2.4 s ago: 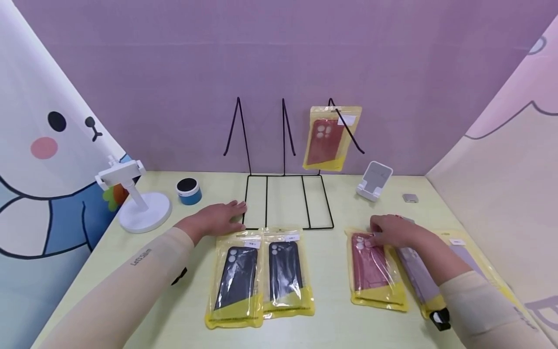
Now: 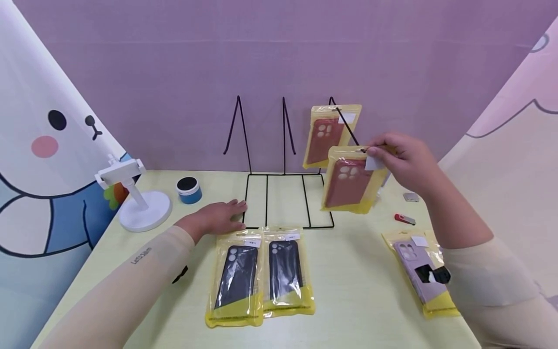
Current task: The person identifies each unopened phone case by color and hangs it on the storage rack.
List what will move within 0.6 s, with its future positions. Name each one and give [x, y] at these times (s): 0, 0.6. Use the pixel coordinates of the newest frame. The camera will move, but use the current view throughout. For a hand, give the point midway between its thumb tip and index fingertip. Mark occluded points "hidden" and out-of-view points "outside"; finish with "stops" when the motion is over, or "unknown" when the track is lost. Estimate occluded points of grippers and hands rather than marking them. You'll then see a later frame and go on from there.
red phone case in yellow pouch: [351, 181] [342, 169]
right hand: [366, 150] [357, 136]

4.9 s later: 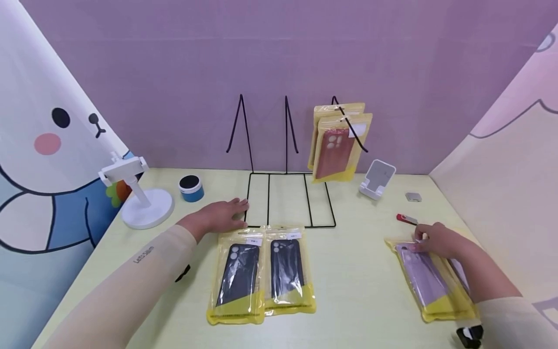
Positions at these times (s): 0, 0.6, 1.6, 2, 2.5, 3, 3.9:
lilac phone case in yellow pouch: [427, 277] [405, 278] [362, 240] [349, 223] [311, 207] [298, 191] [295, 179]
right hand: [412, 246] [401, 231] [383, 214] [366, 197] [329, 181] [312, 160] [303, 146]

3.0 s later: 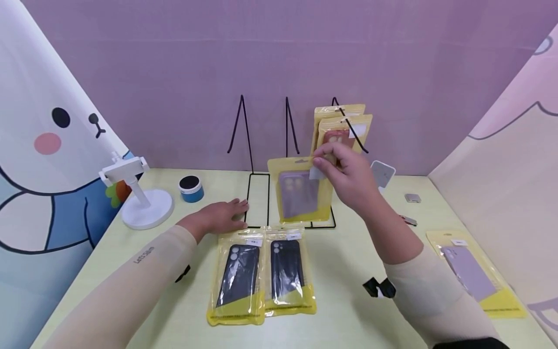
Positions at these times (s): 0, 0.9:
lilac phone case in yellow pouch: [300, 191] [297, 179]
right hand: [313, 160] [304, 146]

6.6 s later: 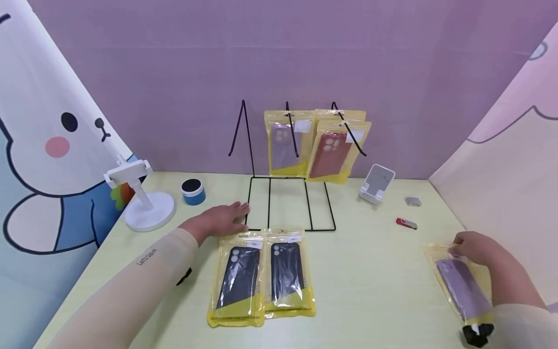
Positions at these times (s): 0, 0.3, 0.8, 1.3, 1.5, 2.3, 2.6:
lilac phone case in yellow pouch: [463, 285] [458, 284] [429, 267] [380, 228] [367, 220] [309, 205] [296, 195]
right hand: [453, 250] [449, 242] [427, 223] [398, 212] [383, 204] [324, 178] [308, 164]

